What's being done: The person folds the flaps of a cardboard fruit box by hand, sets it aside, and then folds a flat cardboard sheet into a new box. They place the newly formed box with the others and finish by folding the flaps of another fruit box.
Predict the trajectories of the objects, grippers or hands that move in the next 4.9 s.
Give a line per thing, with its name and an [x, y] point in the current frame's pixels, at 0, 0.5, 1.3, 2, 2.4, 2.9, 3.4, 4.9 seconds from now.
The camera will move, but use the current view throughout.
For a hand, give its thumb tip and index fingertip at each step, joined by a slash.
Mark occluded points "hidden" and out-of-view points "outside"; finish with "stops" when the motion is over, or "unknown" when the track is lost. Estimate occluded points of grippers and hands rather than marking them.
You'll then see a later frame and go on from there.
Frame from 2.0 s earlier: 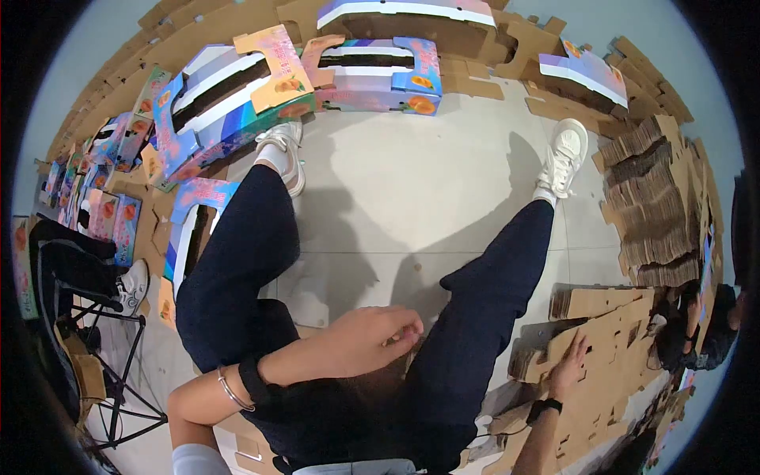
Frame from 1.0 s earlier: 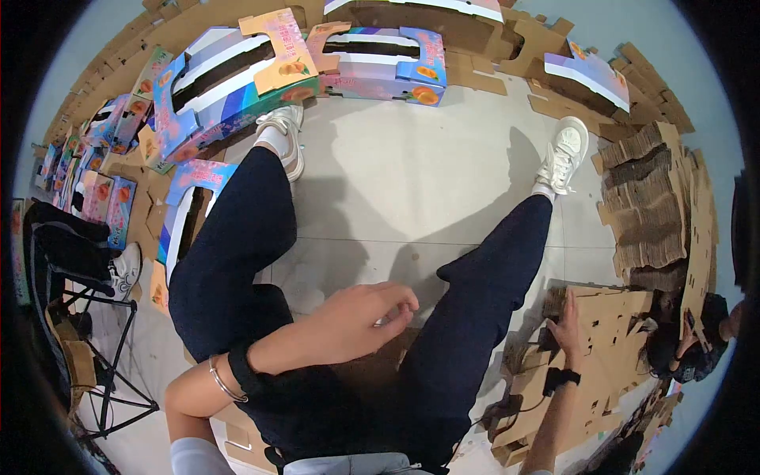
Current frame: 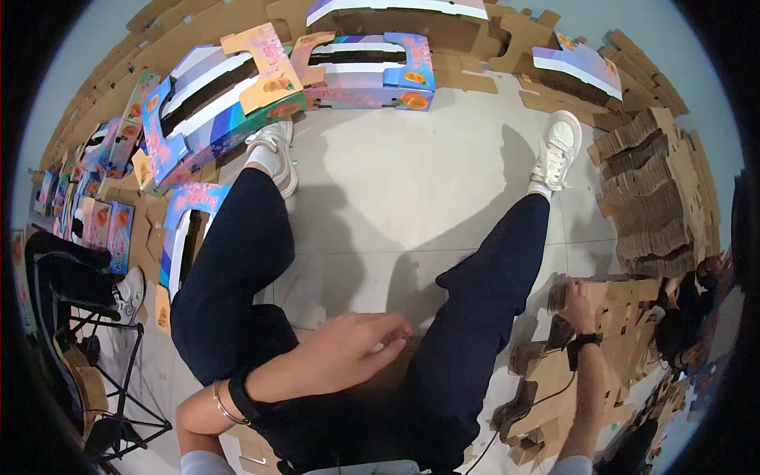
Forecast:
blue and orange peach-print fruit box: [185, 246] [185, 246] [178, 300] [195, 113] [519, 132] [415, 243] [433, 279] [394, 292]
left hand: [404, 346]/[406, 334] [192, 312]/[199, 293] [210, 331]/[171, 296] unknown
right hand: [563, 312]/[574, 278] [565, 312]/[567, 283] [564, 306]/[560, 284] [588, 419]/[633, 274] [678, 240]/[655, 182] [479, 189]/[498, 163] [505, 225]/[495, 221] [451, 258]/[458, 253]

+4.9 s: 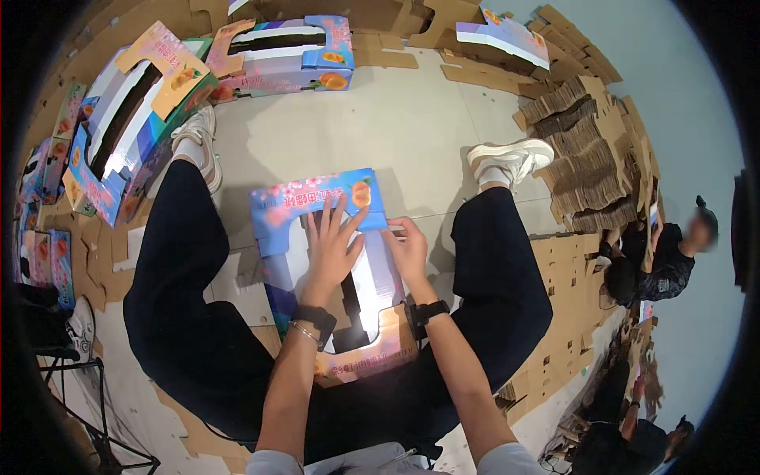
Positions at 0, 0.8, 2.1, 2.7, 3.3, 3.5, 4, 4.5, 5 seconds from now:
blue and orange peach-print fruit box: [332, 273] [331, 276] [332, 278] [330, 273] [313, 242] [310, 250] stops
left hand: [361, 238]/[366, 210] [358, 238]/[365, 210] [355, 243]/[361, 212] [366, 301]/[347, 288] [343, 270]/[333, 271] [342, 275]/[326, 279] stops
right hand: [384, 231]/[390, 225] [385, 229]/[389, 226] [403, 251]/[388, 229] [404, 309]/[400, 293] [382, 283]/[375, 279] [379, 291]/[372, 286] [377, 291]/[369, 286] [377, 297]/[377, 290] [377, 302]/[378, 293]

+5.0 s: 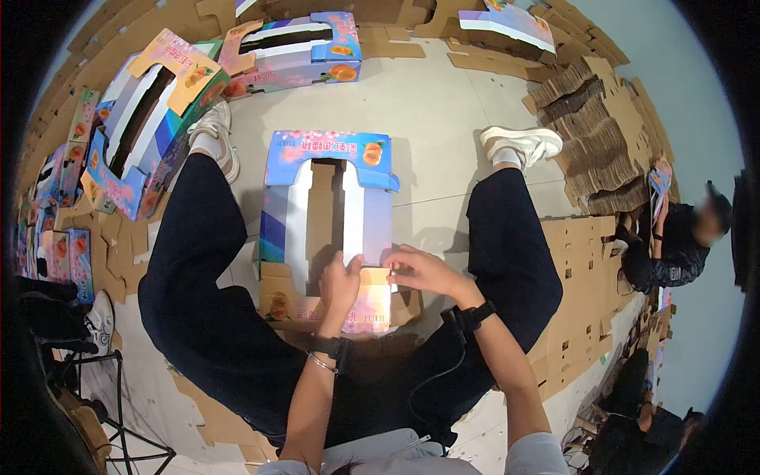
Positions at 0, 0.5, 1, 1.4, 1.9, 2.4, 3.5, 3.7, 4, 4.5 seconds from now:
blue and orange peach-print fruit box: [328, 230] [327, 229] [326, 230] [327, 231] [329, 230] [357, 193] [384, 221] [365, 257] [341, 256] [342, 262]
left hand: [359, 255]/[345, 259] [359, 256]/[346, 263] [358, 256]/[346, 262] [358, 255]/[346, 260] [366, 258]/[352, 256] [411, 200]/[397, 207] [420, 222]/[399, 179] [375, 260]/[368, 236] [365, 219]/[367, 205] [395, 207]/[404, 183]
right hand: [392, 279]/[393, 270] [392, 280]/[395, 272] [390, 280]/[390, 272] [388, 273]/[389, 260] [391, 265]/[407, 264] [413, 317]/[424, 307] [478, 165]/[468, 139] [416, 186]/[411, 178] [361, 177]/[357, 168] [397, 239]/[409, 233]

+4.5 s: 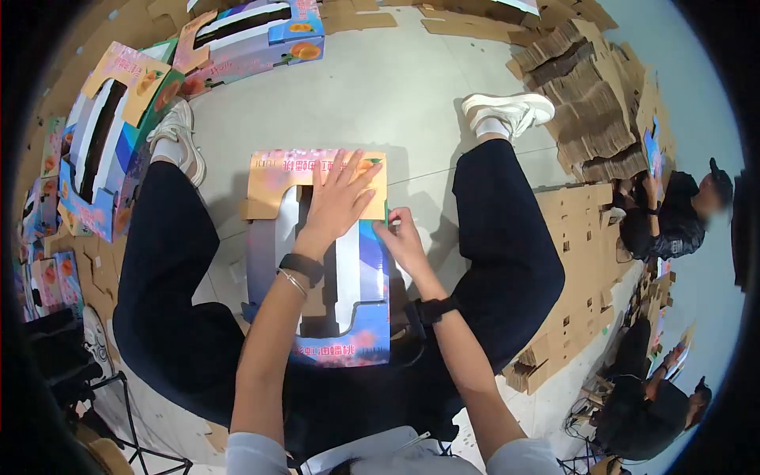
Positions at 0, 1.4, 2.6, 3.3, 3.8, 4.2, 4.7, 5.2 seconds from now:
right hand: [376, 226]/[389, 218] [371, 213]/[382, 210] [376, 212]/[383, 204] [388, 221]/[389, 208] [384, 302]/[385, 285] [376, 300]/[382, 297] [370, 303]/[381, 301] [373, 307]/[382, 302]

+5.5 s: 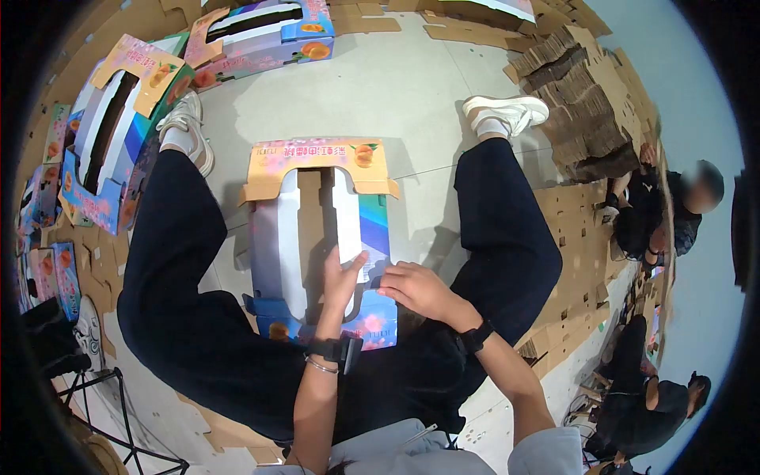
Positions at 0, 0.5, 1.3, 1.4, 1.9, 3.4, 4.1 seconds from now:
left hand: [365, 254]/[356, 246] [366, 254]/[357, 245] [366, 254]/[357, 245] [367, 254]/[358, 244] [367, 253]/[359, 244] [366, 255]/[359, 248] [286, 255]/[253, 239]
right hand: [382, 295]/[388, 290] [392, 291]/[401, 284] [399, 259]/[402, 237] [398, 226]/[398, 190] [385, 158]/[385, 141] [373, 164]/[385, 156] [376, 303]/[387, 278]

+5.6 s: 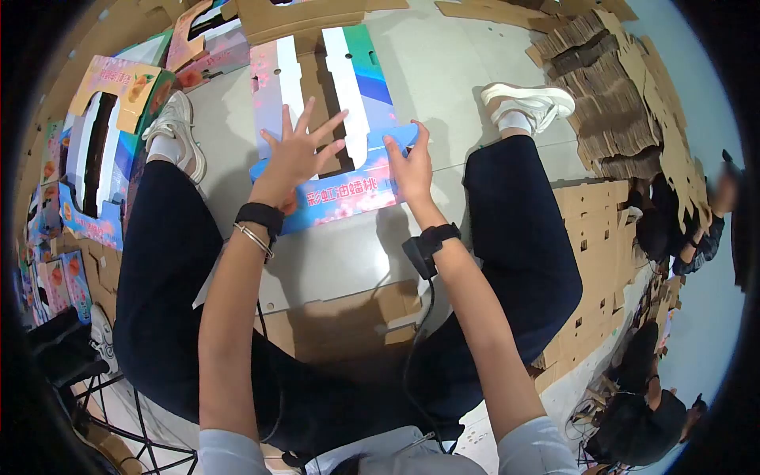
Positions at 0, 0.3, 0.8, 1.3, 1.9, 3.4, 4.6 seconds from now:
blue and orange peach-print fruit box: [325, 125] [326, 128] [327, 128] [329, 130] [330, 139] stops
left hand: [342, 149]/[344, 116] [342, 152]/[347, 124] [341, 141]/[344, 122] [320, 161]/[340, 132] [308, 167]/[340, 132] [320, 177]/[346, 132] [307, 178]/[303, 125]
right hand: [386, 140]/[414, 124] [389, 139]/[418, 124] [424, 169]/[434, 170] [440, 231]/[445, 221] [365, 266]/[359, 230] [385, 249]/[388, 225] [355, 186]/[372, 156]

